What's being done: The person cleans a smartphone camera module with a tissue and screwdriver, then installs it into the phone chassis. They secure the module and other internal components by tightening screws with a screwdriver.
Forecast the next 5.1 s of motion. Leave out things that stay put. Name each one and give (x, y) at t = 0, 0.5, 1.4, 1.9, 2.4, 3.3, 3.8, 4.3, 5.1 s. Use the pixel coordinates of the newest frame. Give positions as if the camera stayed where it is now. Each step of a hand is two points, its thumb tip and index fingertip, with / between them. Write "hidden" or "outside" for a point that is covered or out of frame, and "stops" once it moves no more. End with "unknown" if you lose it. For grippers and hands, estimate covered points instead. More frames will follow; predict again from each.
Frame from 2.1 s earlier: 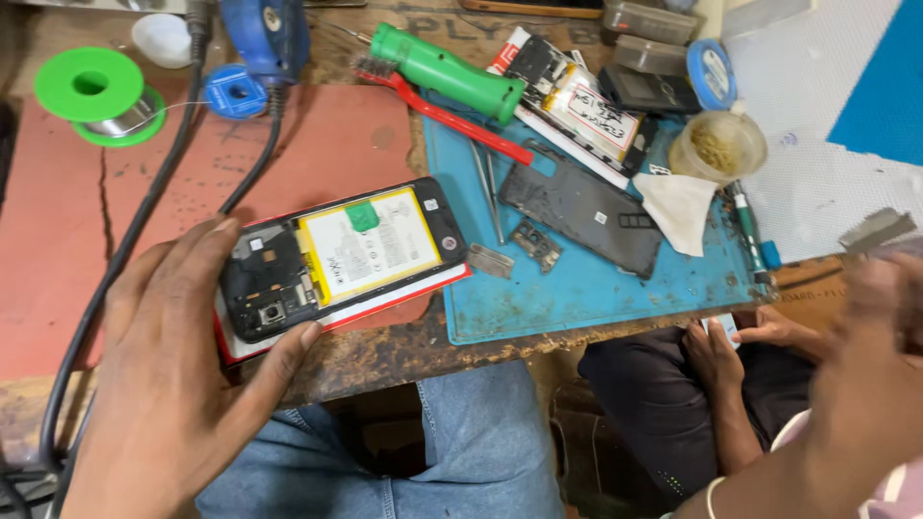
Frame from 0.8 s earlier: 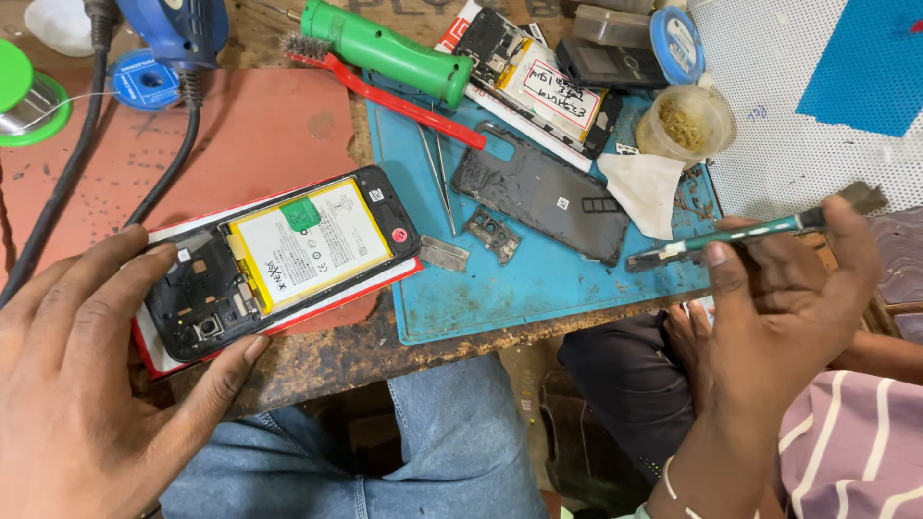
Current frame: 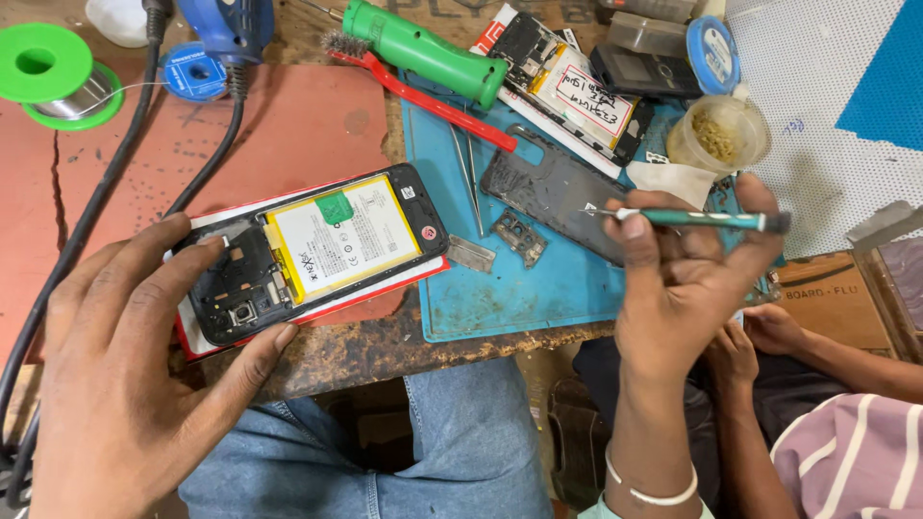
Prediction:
teal precision screwdriver: (695, 219) (662, 201) (395, 263) (448, 255) (651, 243) (655, 327) hidden hidden (604, 424)
small black and metal camera module cover: (519, 238) (519, 238) hidden hidden hidden (433, 334) (365, 404) (281, 490) (402, 399)
left hand: (275, 340)/(203, 248) (281, 345)/(208, 249) (246, 367)/(102, 246) (249, 365)/(123, 248) (516, 280)/(502, 218) (469, 364)/(415, 277) outside/(176, 455) outside/(273, 440) (300, 451)/(369, 422)
right hand: (635, 226)/(738, 195) (602, 206)/(707, 167) (328, 285)/(456, 179) (391, 281)/(535, 196) (602, 258)/(628, 222) (550, 355)/(597, 340) (395, 415)/(438, 379) unknown

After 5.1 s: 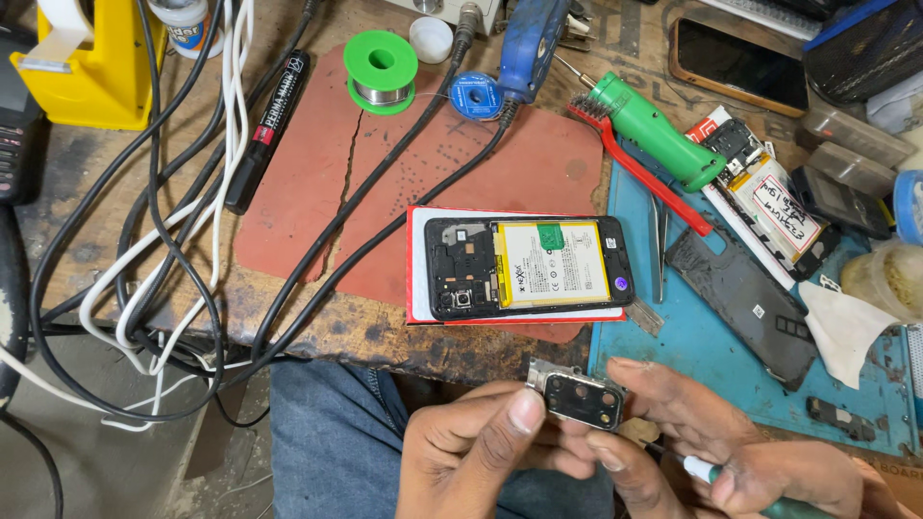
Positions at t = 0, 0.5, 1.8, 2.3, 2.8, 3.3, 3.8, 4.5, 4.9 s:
teal precision screwdriver: (750, 495) (792, 415) (807, 484) (765, 439) (729, 400) (638, 401) (654, 411) (658, 386) (651, 387)
small black and metal camera module cover: (577, 398) (600, 417) (575, 420) (538, 384) (534, 376) (530, 368) (526, 359) hidden hidden
white tissue: (844, 329) (844, 329) (844, 329) (854, 312) (531, 373) (521, 367) (559, 351) (543, 334) (537, 332)
left hand: (523, 403)/(567, 404) (581, 458)/(556, 427) (589, 437)/(574, 373) (514, 398)/(530, 361) (530, 399)/(496, 362) (527, 404)/(491, 361) (543, 411)/(557, 344) (539, 398)/(527, 312) (539, 401)/(530, 314)
right hand: (703, 460)/(628, 389) (655, 364)/(738, 383) (674, 408)/(759, 423) (865, 343)/(886, 352) (616, 384)/(667, 392) (600, 399)/(609, 373) (596, 397)/(621, 373) (600, 381)/(628, 359) (596, 378)/(621, 358)

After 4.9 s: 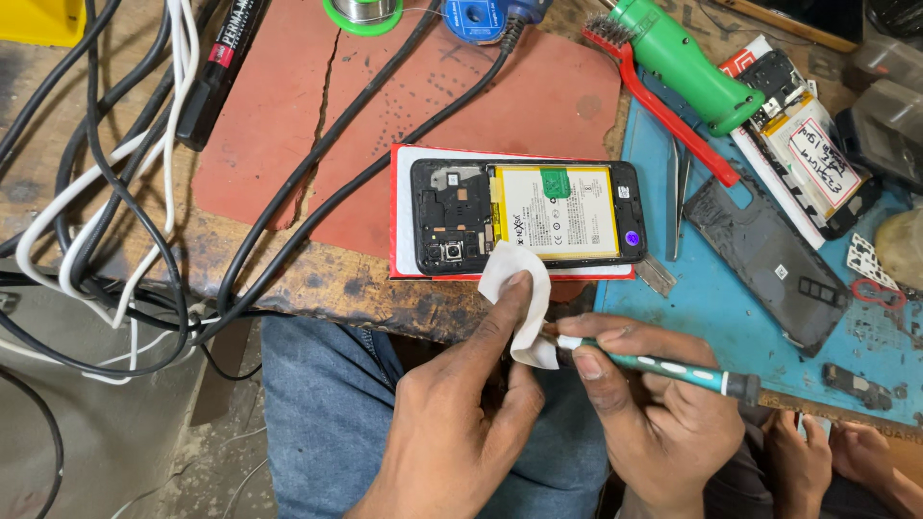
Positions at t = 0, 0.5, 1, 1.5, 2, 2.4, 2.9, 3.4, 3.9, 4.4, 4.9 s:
teal precision screwdriver: (649, 365) (735, 398) (650, 378) (646, 364) (651, 377) (653, 377) (662, 404) (648, 413) (664, 397) (667, 407) (844, 346)
small black and metal camera module cover: hidden hidden (507, 338) (507, 332) (504, 345) (510, 336) (503, 333) (505, 330) (508, 336) (506, 334) (520, 370)
white tissue: (522, 298) (546, 312) (544, 309) (542, 300) (547, 308) (549, 305) (539, 323) (539, 317) (546, 324) (543, 321) (719, 302)
left hand: (521, 375)/(514, 279) (520, 372)/(533, 319) (520, 370)/(492, 275) (517, 368)/(483, 280) (524, 379)/(503, 293) (522, 378)/(498, 288) (515, 379)/(494, 293) (517, 378)/(495, 290) (522, 380)/(500, 292) (522, 379)/(499, 292) (533, 426)/(499, 323)
right hand: (587, 352)/(616, 331) (651, 370)/(687, 359) (594, 362)/(623, 347) (587, 348)/(617, 332) (591, 362)/(620, 343) (594, 358)/(624, 343) (595, 386)/(625, 383) (589, 390)/(625, 380) (602, 374)/(626, 367) (612, 382)/(638, 359) (755, 286)/(783, 278)

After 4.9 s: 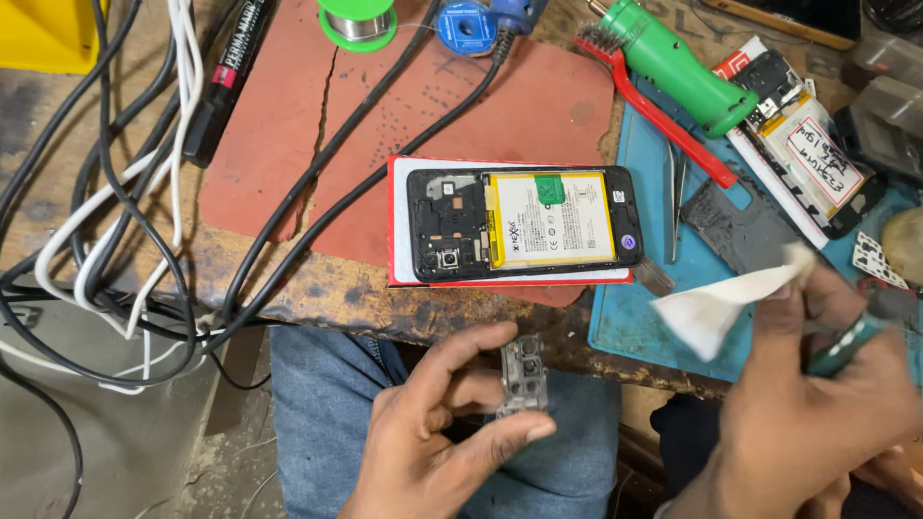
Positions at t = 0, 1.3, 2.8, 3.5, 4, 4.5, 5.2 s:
teal precision screwdriver: (844, 346) (513, 319) (540, 275) (534, 196) (539, 183) (604, 296) (705, 471)
small black and metal camera module cover: (524, 375) (432, 248) (440, 240) (434, 245) (431, 234) (450, 234) (454, 232)
white tissue: (717, 304) (678, 279) (678, 279) (678, 279) (678, 279) (678, 279) (645, 385)
left hand: (537, 430)/(502, 328) (423, 303)/(384, 270) (431, 269)/(404, 214) (429, 275)/(386, 215) (428, 255)/(383, 213) (477, 353)/(476, 248) (555, 441)/(591, 395)
right hand: (754, 288)/(782, 279) (532, 300)/(449, 253) (535, 290)/(482, 215) (490, 268)/(469, 135) (495, 254)/(482, 122) (886, 386)/outside (639, 418)/(654, 416)

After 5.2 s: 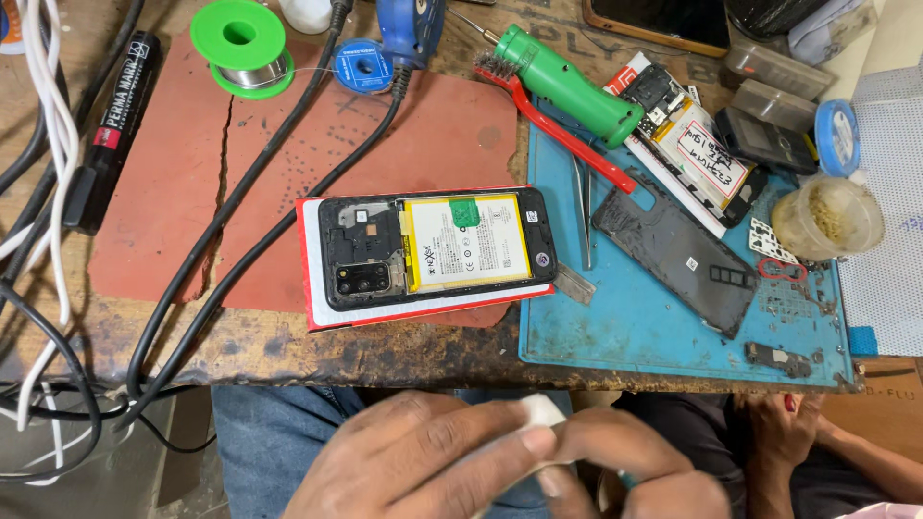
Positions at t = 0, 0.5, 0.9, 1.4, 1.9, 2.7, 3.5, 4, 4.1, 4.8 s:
teal precision screwdriver: (629, 480) (780, 247) (710, 234) (736, 231) (515, 212) (484, 204) (484, 203) (467, 217) (463, 220) (423, 198)
white tissue: (541, 417) hidden hidden hidden outside stops
left hand: (485, 474)/(509, 425) (79, 200)/(111, 209) (384, 341)/(360, 279) (398, 368)/(352, 296) (398, 395)/(361, 282) (394, 398)/(358, 278) (405, 396)/(382, 286) (375, 337)/(376, 282) (375, 337)/(376, 282) (364, 392)/(379, 292)
right hand: (567, 436)/(580, 432) (723, 291)/(859, 282) (668, 262)/(780, 248) (704, 236)/(865, 219) (479, 227)/(642, 161) (468, 241)/(555, 193) (466, 227)/(583, 159) (440, 229)/(534, 185) (437, 236)/(512, 181) (404, 238)/(463, 133)

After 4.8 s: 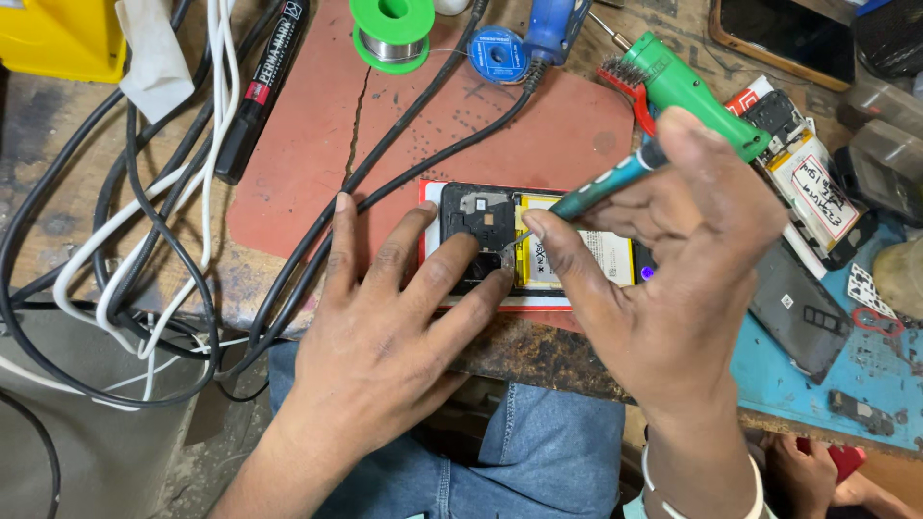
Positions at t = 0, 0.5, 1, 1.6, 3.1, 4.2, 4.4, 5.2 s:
teal precision screwdriver: (594, 192) (568, 188) (804, 272) outside (638, 270) (601, 242) (603, 246) outside
left hand: (459, 371)/(501, 277) (469, 344)/(503, 272) (468, 350)/(507, 272) (464, 362)/(501, 274) (455, 330)/(476, 276) (469, 334)/(447, 303) (465, 342)/(448, 307) (458, 332)/(447, 298)
right hand: (549, 228)/(675, 134) (546, 226)/(655, 135) (720, 301)/outside (864, 386)/outside (582, 291)/(754, 245) (560, 286)/(643, 190) (555, 285)/(673, 169) outside

